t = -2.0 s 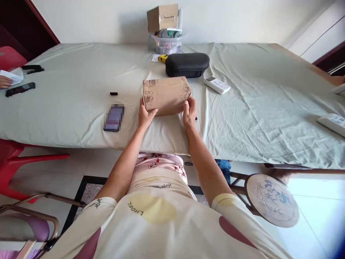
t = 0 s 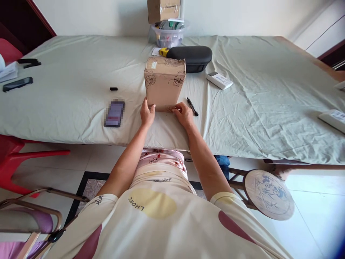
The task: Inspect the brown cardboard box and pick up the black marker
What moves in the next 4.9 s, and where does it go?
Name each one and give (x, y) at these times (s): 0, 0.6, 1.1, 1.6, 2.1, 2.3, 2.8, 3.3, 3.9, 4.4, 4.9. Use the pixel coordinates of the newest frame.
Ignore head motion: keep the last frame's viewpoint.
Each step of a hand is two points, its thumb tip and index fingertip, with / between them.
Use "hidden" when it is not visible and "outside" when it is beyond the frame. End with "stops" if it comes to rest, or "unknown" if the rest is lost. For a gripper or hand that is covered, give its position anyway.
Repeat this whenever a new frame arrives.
brown cardboard box with scribbled corners: (164, 84) (163, 84) (163, 84) (164, 84) (169, 83) (168, 84) (168, 83) (163, 92) (161, 94) (158, 91) (162, 88)
left hand: (154, 103)/(147, 96) (153, 106)/(145, 97) (152, 107)/(146, 98) (152, 105)/(146, 98) (149, 102)/(144, 94) (149, 100)/(145, 92) (148, 101)/(149, 94) (152, 101)/(149, 90) (161, 105)/(151, 90) (167, 105)/(156, 90) (171, 105)/(166, 94)
right hand: (173, 110)/(173, 109) (181, 108)/(179, 105) (187, 110)/(187, 107) (183, 110)/(180, 100) (165, 111)/(166, 111) (164, 111)/(164, 114) (182, 99)/(203, 84) (176, 104)/(179, 102) (171, 108)/(177, 109) (167, 110)/(174, 114) (167, 109)/(168, 113)

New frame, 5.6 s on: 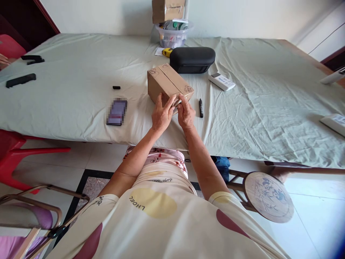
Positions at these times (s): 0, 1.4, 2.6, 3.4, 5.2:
left hand: (174, 104)/(173, 96) (156, 111)/(154, 108) (157, 111)/(156, 112) (157, 107)/(154, 100) unknown
right hand: (177, 103)/(176, 94) (184, 101)/(186, 95) (183, 103)/(184, 97) (194, 101)/(189, 99) (165, 113)/(166, 103)

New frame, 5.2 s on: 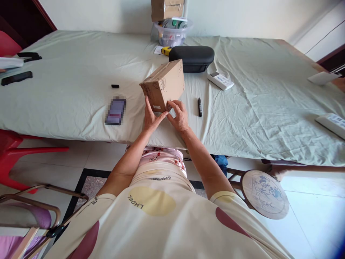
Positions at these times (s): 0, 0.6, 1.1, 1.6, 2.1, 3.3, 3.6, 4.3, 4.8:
brown cardboard box with scribbled corners: (163, 85) (162, 86) (169, 87) (178, 94) (172, 88) (168, 91) (167, 92) (164, 98) (169, 93)
right hand: (165, 112)/(165, 102) (162, 113)/(161, 104) (178, 104)/(182, 98) (197, 100)/(196, 96) (188, 102)/(191, 94) (188, 102)/(188, 96) (186, 103)/(186, 98) (182, 109)/(179, 104) (166, 117)/(160, 110)

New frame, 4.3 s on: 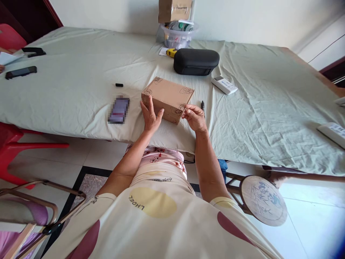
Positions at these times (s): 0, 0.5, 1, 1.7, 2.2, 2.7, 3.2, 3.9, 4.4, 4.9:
brown cardboard box with scribbled corners: (168, 99) (173, 94) (173, 94) (172, 95) (168, 90) (173, 91) (163, 88) (169, 88) (170, 89) (171, 90)
left hand: (164, 109)/(150, 95) (167, 113)/(167, 102) (167, 113)/(168, 103) (168, 113)/(166, 104) (161, 110)/(156, 101) (162, 110)/(159, 111) (156, 108)/(155, 113) (164, 108)/(155, 99) (169, 112)/(150, 99) (164, 108)/(151, 97)
right hand: (186, 111)/(183, 107) (169, 118)/(164, 111) (169, 115)/(166, 106) (190, 104)/(195, 95) (184, 106)/(186, 101) (187, 106)/(187, 98) (175, 111)/(177, 107) (170, 116)/(167, 107) (168, 115)/(168, 110) (174, 109)/(176, 109)

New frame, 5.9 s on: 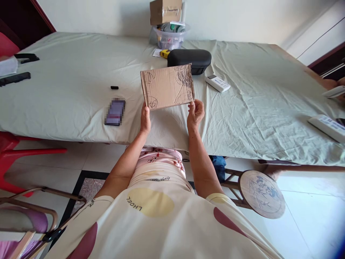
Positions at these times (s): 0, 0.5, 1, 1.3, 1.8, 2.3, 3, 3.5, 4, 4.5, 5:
brown cardboard box with scribbled corners: (168, 87) (166, 97) (158, 94) (161, 93) (166, 95) (165, 93) (166, 94) (168, 96) (167, 96) stops
left hand: (145, 106)/(149, 100) (147, 103)/(147, 102) (138, 102)/(142, 102) (147, 102)/(145, 102) (162, 112)/(143, 102) (157, 111)/(142, 101) (154, 107)/(142, 101) (141, 103)/(144, 104) (143, 107)/(143, 106) (146, 112)/(145, 110) (152, 113)/(145, 105)
right hand: (192, 102)/(189, 101) (190, 102)/(187, 102) (180, 105)/(179, 103) (179, 106)/(181, 104) (166, 110)/(186, 100) (178, 106)/(182, 103) (187, 103)/(186, 107) (195, 102)/(190, 103) (187, 104)/(185, 105) (183, 107)/(183, 111) (177, 113)/(181, 107)

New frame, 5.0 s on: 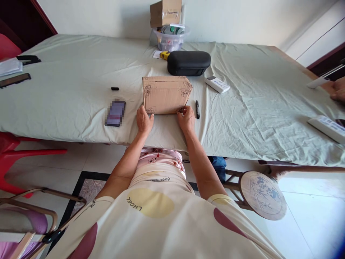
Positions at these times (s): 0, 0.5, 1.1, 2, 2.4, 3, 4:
brown cardboard box with scribbled corners: (166, 95) (168, 95) (165, 94) (158, 83) (169, 87) (176, 88) (168, 82)
left hand: (152, 114)/(145, 106) (161, 114)/(144, 102) (144, 112)/(140, 102) (136, 98)/(140, 90) (155, 94)/(161, 87) (163, 92)/(169, 87) (162, 91)/(163, 84)
right hand: (177, 113)/(181, 108) (168, 112)/(187, 101) (181, 107)/(180, 107) (185, 103)/(181, 105) (187, 103)/(181, 106) (184, 104)/(191, 91) (174, 108)/(177, 100)

